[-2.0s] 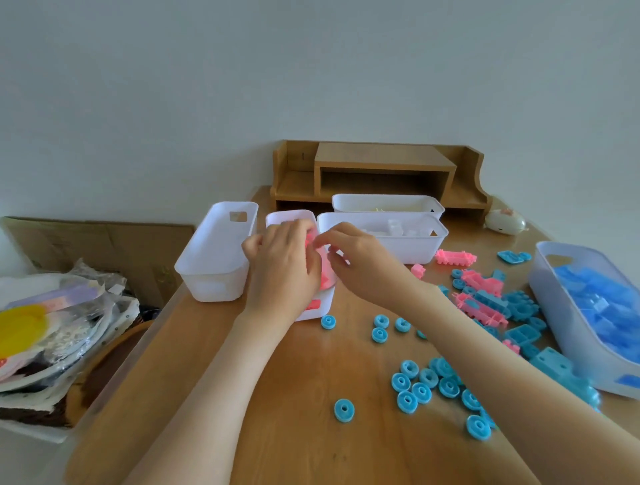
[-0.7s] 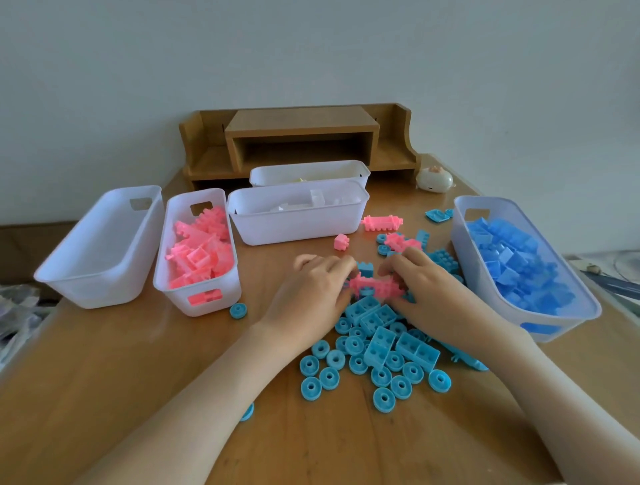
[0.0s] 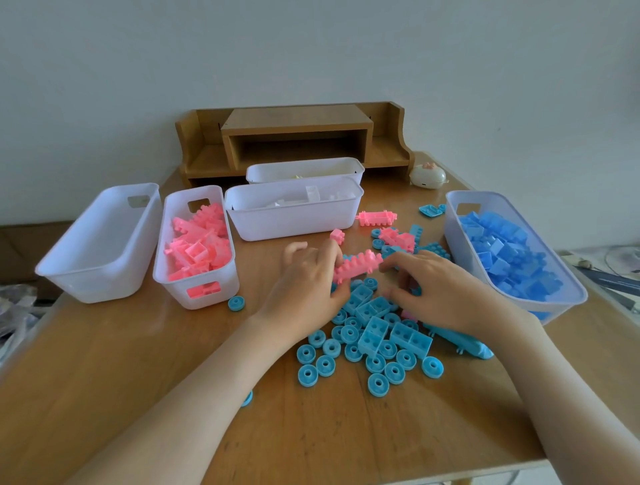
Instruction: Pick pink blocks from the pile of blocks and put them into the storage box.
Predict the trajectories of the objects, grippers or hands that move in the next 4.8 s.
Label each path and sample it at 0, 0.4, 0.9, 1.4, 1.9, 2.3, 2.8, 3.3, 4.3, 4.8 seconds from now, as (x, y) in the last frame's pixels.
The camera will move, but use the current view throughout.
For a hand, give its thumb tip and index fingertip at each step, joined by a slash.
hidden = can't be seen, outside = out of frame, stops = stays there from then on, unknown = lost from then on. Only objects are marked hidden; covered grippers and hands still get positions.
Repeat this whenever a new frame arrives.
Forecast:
long pink block: (357, 266) (332, 265) (324, 255) (293, 241) (309, 257) (310, 264) (310, 267) (288, 243) (163, 213) (182, 212)
small pink block: (409, 315) (401, 303) (392, 290) hidden hidden hidden hidden hidden hidden hidden
small pink block: (337, 236) (337, 236) (337, 236) (337, 236) (328, 262) hidden hidden hidden hidden hidden
long pink block: (397, 239) (397, 239) (397, 239) (397, 239) (397, 239) (387, 238) (376, 236) (324, 224) (184, 211) (181, 221)
left hand: (347, 279)/(340, 265) (325, 259)/(326, 232) (323, 260)/(323, 247) (297, 244)/(287, 232) (312, 258)/(308, 254) (318, 262)/(312, 256) (314, 265)/(311, 243) (307, 231)/(304, 237) (175, 220)/(170, 221) (180, 209)/(164, 200)
right hand: (379, 285)/(372, 263) (392, 287)/(363, 268) (387, 289)/(372, 280) (355, 245)/(330, 222) (336, 247)/(327, 258) (365, 233)/(349, 230) (375, 238)/(383, 230) (326, 219)/(324, 219) (203, 216)/(192, 198) (204, 239)/(182, 198)

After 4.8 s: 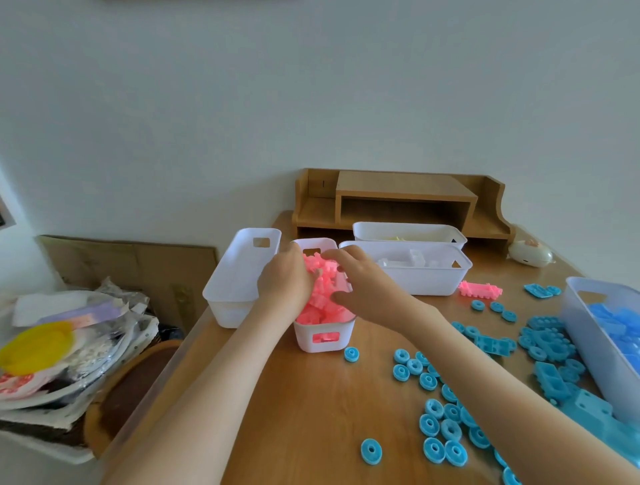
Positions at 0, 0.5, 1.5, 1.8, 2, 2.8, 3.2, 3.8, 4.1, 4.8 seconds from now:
long pink block: (480, 290) (480, 290) (480, 290) (480, 290) (475, 289) (433, 265) hidden hidden hidden hidden
white storage box with pink blocks: (322, 303) (322, 303) (322, 303) (322, 303) (322, 303) (322, 303) (322, 303) (308, 276) (313, 271) (315, 262)
white storage box with handle slots: (240, 276) (240, 276) (240, 276) (240, 276) (240, 276) (240, 276) (240, 276) (240, 276) (240, 276) (256, 290)
left hand: (308, 259)/(294, 248) (314, 263)/(304, 258) (376, 254)/(379, 260) (408, 302)/(407, 309) (406, 304)/(404, 313) (377, 284)/(376, 283) (344, 265)/(346, 264) (360, 270)/(353, 278) (335, 286)/(322, 267) (310, 308)/(297, 293)
right hand: (331, 290)/(318, 251) (332, 298)/(328, 300) (384, 276)/(380, 277) (475, 294)/(479, 280) (478, 306)/(475, 278) (423, 249)/(433, 239) (334, 269)/(341, 244) (355, 303)/(349, 289) (343, 313)/(337, 276) (324, 304)/(313, 270)

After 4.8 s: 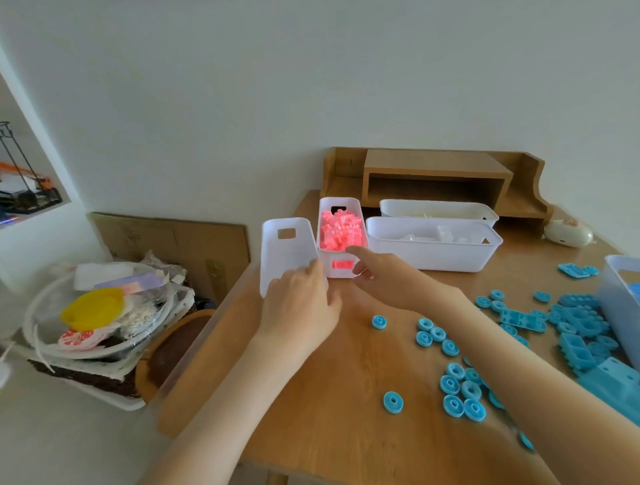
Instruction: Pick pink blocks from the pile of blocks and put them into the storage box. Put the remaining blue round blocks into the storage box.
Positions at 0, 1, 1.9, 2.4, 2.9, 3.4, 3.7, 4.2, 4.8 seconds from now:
white storage box with handle slots: (288, 260) (294, 277) stops
handful of teal bricks and wheels: hidden (507, 360) (477, 303) (393, 270) (309, 256) (297, 231) (297, 234) (304, 249) (295, 280)
handful of teal round blocks: hidden (445, 345) (433, 319) (332, 236) (294, 242) (292, 308) stops
left hand: (339, 276)/(326, 262) (473, 356)/(441, 320) (432, 311)/(423, 277) (338, 229)/(321, 227) (287, 239)/(281, 238) (290, 239)/(286, 232) (290, 233)/(286, 223) (289, 236)/(289, 233) (301, 211)/(296, 232)
right hand: (352, 275)/(341, 244) (482, 368)/(476, 323) (455, 292)/(464, 290) (374, 226)/(371, 243) (304, 221)/(307, 229) (290, 228)/(290, 220) (291, 235)/(284, 222) (309, 271)/(294, 224) (298, 277)/(292, 226)

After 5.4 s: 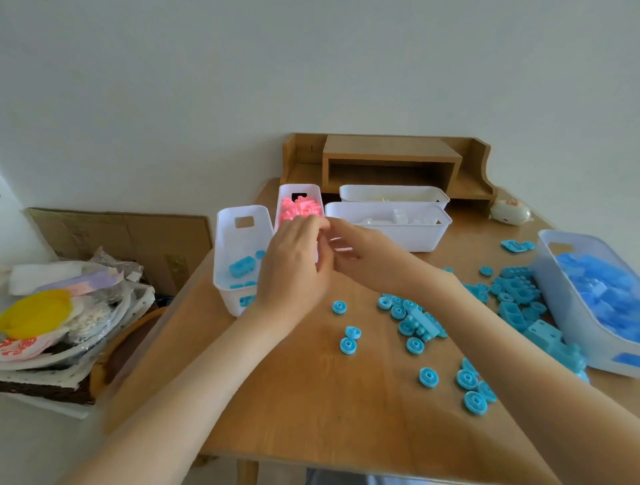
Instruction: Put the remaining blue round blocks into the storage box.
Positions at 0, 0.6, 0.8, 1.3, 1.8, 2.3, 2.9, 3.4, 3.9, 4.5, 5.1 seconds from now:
large teal vehicle-shaped block: (555, 346) (526, 336) (518, 333) (498, 326) (497, 314) (465, 266) (280, 224) (254, 270) stops
handful of teal round blocks: hidden (406, 310) (419, 314) (414, 327) (414, 321) (322, 278) (219, 229) (249, 232) hidden hidden hidden
handful of teal round blocks: hidden hidden hidden hidden hidden hidden (381, 329) (381, 329) (381, 329) (394, 327) (384, 322)
handful of teal bricks and wheels: hidden hidden hidden hidden hidden hidden hidden hidden (442, 328) (443, 318) (442, 315)
left hand: (329, 239)/(330, 229) (447, 367)/(431, 296) (460, 354)/(447, 295) (439, 325)/(419, 302) (435, 318)/(419, 296) (403, 258)/(390, 259) (220, 218)/(222, 221) (252, 228)/(256, 223) (392, 347)/(399, 274) (421, 339)/(411, 313) (402, 318)/(393, 310)
right hand: (325, 253)/(311, 226) (480, 344)/(490, 293) (473, 337)/(480, 292) (475, 315)/(473, 266) (469, 311)/(476, 294) (473, 241)/(458, 252) (281, 214)/(283, 215) (305, 249)/(299, 233) (418, 376)/(398, 298) (422, 323)/(420, 287) (426, 314)/(427, 296)

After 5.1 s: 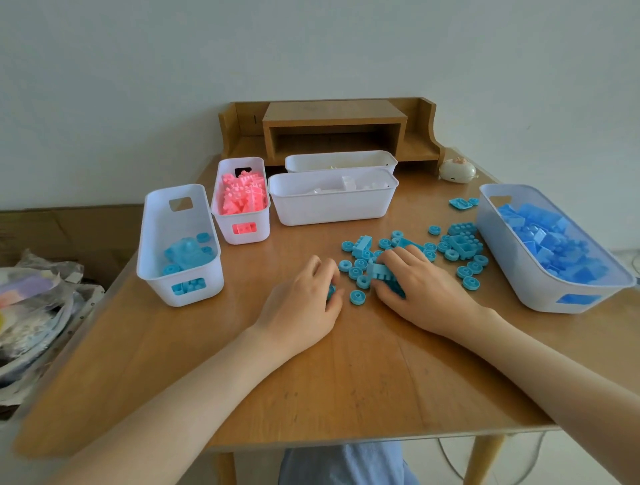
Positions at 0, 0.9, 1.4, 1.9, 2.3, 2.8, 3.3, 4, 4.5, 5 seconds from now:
handful of teal round blocks: (331, 292) hidden hidden (163, 212) (187, 221) hidden hidden hidden hidden hidden
handful of teal bricks and wheels: (385, 277) (370, 262) (310, 218) (190, 238) (180, 257) stops
handful of teal studded bricks: hidden hidden hidden hidden hidden (448, 239) (454, 236) (397, 256) (391, 258) (392, 251)
left hand: (346, 285)/(337, 278) (334, 262)/(323, 274) (283, 197)/(288, 215) (143, 195)/(162, 199) (161, 191)/(177, 201) (247, 202)/(246, 195) (392, 295)/(369, 236) (364, 276)/(358, 251) (373, 264)/(353, 259) (372, 258)/(355, 261)
right hand: (370, 278)/(371, 260) (354, 265)/(362, 251) (286, 220)/(293, 217) (188, 244)/(163, 220) (197, 242)/(173, 242) (265, 242)/(249, 234) (399, 250)/(418, 228) (380, 264)/(377, 237) (375, 261)/(379, 239) (383, 256)/(381, 237)

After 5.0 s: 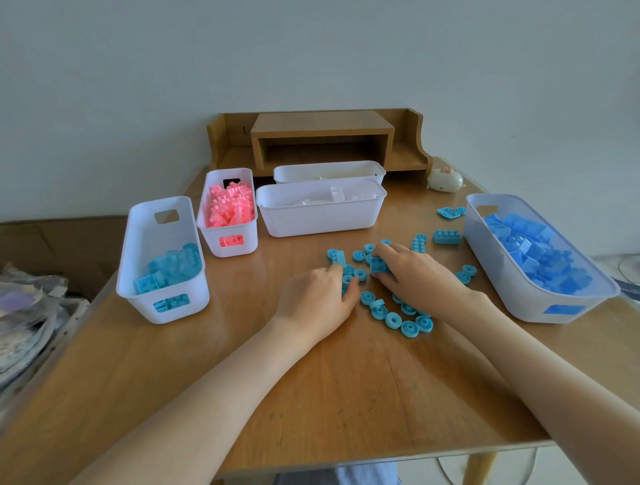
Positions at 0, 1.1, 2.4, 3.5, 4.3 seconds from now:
handful of teal studded bricks: (379, 263) (221, 219) (154, 258) hidden hidden
flat curved teal piece: (451, 212) (451, 212) (451, 212) (445, 210) (425, 216)
left hand: (359, 270)/(343, 273) (157, 182)/(170, 209) (250, 185)/(256, 175) (417, 250)/(410, 215) (399, 220)/(401, 213)
right hand: (371, 267)/(369, 248) (205, 203)/(213, 201) (273, 213)/(262, 212) (431, 219)/(440, 214) (428, 218)/(429, 211)

